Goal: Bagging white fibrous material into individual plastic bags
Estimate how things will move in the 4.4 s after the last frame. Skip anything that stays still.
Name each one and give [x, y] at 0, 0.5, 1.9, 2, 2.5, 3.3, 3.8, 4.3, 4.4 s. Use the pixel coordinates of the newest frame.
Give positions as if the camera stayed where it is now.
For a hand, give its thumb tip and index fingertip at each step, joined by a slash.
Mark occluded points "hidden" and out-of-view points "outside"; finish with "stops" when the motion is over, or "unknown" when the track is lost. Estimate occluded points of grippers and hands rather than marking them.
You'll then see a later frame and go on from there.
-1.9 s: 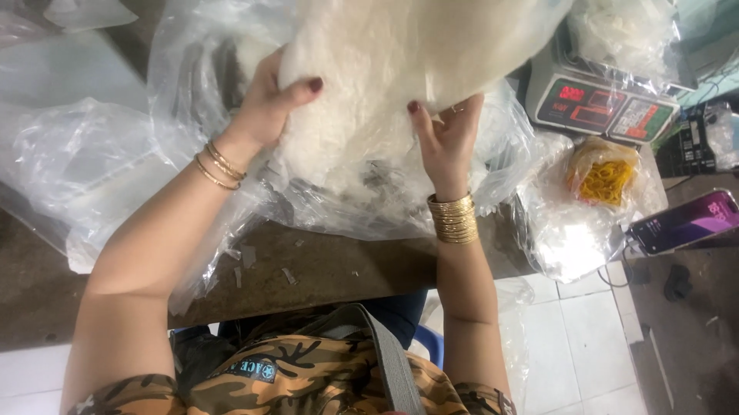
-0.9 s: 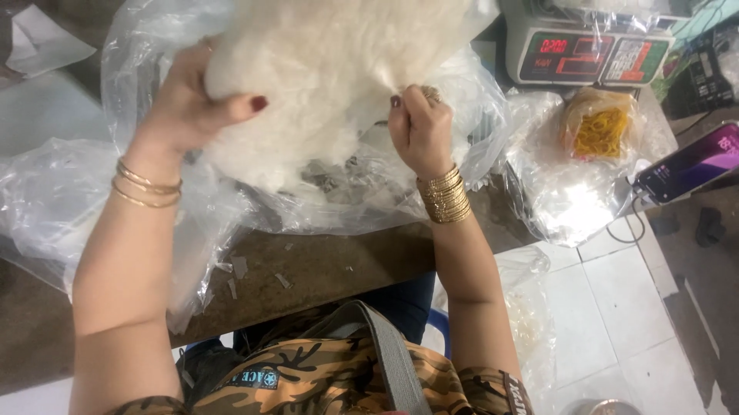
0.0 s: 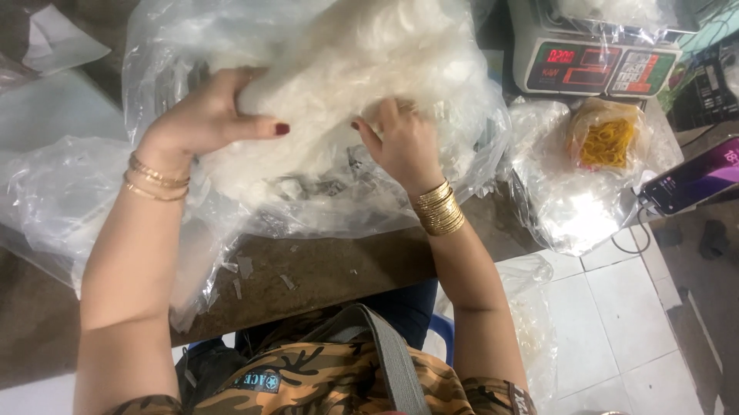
large slab of white fibrous sheets: [341, 86] [331, 99] [322, 104] [318, 103] [291, 92] [349, 79] [293, 93] [276, 88] [280, 87]
left hand: [283, 128]/[297, 85] [342, 192]/[315, 156] [321, 183]/[309, 173] [315, 198]/[311, 161] [244, 43]/[263, 77] [321, 149]/[315, 143] [273, 48]/[247, 93] [239, 43]/[224, 92] [246, 42]/[244, 93]
right hand: [354, 121]/[377, 117] [360, 134]/[372, 141] [346, 157]/[339, 174] [352, 151]/[339, 158] [314, 151]/[319, 135] [311, 204]/[304, 177] [320, 180]/[308, 176] [257, 234]/[281, 132] [226, 266]/[246, 153]

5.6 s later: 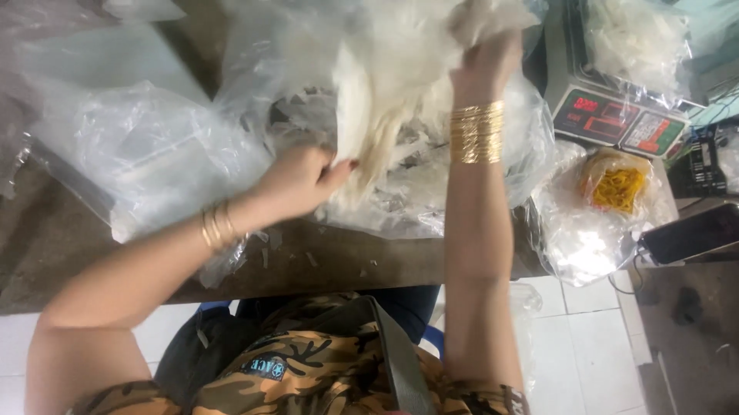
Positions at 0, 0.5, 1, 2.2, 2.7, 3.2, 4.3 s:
large slab of white fibrous sheets: [369, 104] [326, 108] [352, 123] [348, 151] [338, 145] [322, 143] [320, 147]
left hand: [349, 160]/[328, 193] [305, 174]/[288, 130] [325, 132]/[305, 148] [327, 163]/[320, 183] [320, 181]/[294, 163] [305, 146]/[296, 167] [283, 120]/[297, 129]
right hand: [525, 20]/[496, 4] [449, 102]/[440, 76] [392, 105]/[393, 106] [363, 101]/[367, 116] [343, 104]/[355, 119] [314, 154]/[324, 130] [318, 116]/[317, 119]

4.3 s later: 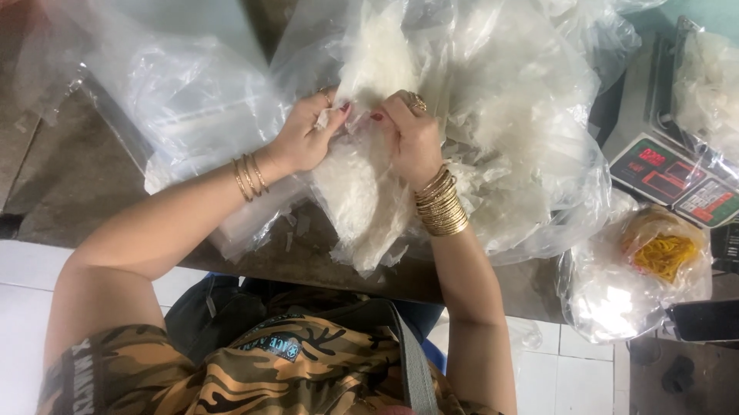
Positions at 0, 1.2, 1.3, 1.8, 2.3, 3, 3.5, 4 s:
large slab of white fibrous sheets: [369, 144] [400, 172] [418, 176] [448, 175] [446, 134] [407, 203] [409, 211] [407, 199]
left hand: [340, 108]/[351, 119] [404, 134]/[386, 152] [422, 129]/[406, 149] [452, 123]/[447, 85] [462, 26]/[438, 49] [399, 128]/[403, 133] [460, 179]/[431, 163] [444, 105]/[410, 134]
right hand: [377, 111]/[374, 113] [414, 146]/[422, 154] [440, 150]/[442, 156] [487, 157]/[491, 189] [461, 162]/[447, 175] [466, 254]/[462, 227] [488, 196]/[488, 202] [469, 209]/[463, 244]

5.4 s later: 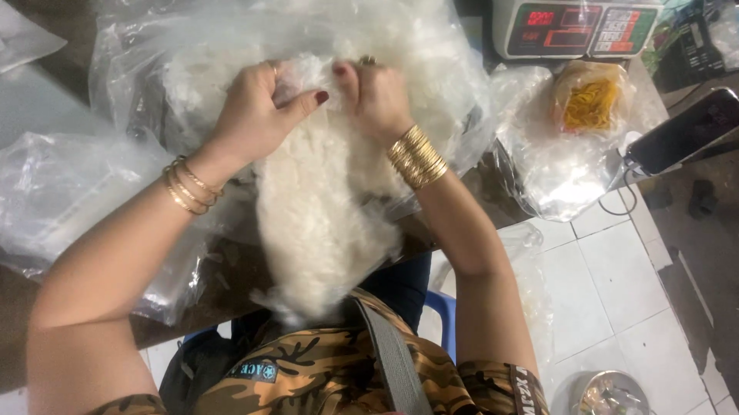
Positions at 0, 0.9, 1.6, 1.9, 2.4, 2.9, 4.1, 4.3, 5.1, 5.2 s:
large slab of white fibrous sheets: [323, 179] [317, 164] [323, 145] [322, 144] [322, 150] [319, 171] [317, 172] [318, 161] [358, 127] [357, 124]
left hand: [325, 96]/[284, 115] [297, 247]/[288, 264] [348, 58]/[318, 69] [342, 65]/[326, 102] [306, 161]/[279, 193] [316, 126]/[316, 72] [326, 201]/[305, 218] [301, 230]/[303, 241] [350, 118]/[327, 146] [348, 131]/[329, 162]
right hand: [341, 64]/[339, 80] [334, 47]/[328, 33] [372, 54]/[396, 80] [381, 40]/[402, 83] [363, 36]/[381, 77] [378, 44]/[399, 85] [281, 51]/[309, 83] [310, 26]/[322, 50] [398, 6]/[395, 44] [396, 8]/[396, 47]

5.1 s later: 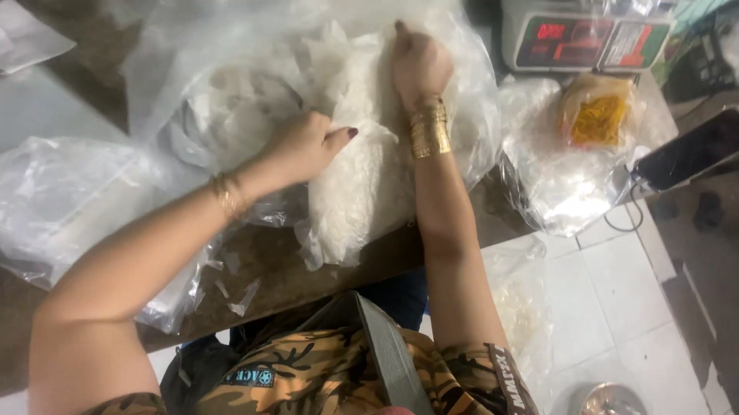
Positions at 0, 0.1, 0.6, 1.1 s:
large slab of white fibrous sheets: [358, 144] [357, 141] [365, 155] [373, 134]
small strip of white fibrous sheet: hidden hidden [282, 222] [151, 298]
left hand: [350, 137]/[325, 165] [347, 151]/[327, 181] [283, 198]/[285, 214] [126, 276]/[120, 287]
right hand: [401, 23]/[398, 60] [399, 25]/[398, 63] [404, 30]/[407, 62] [422, 41]/[416, 57]

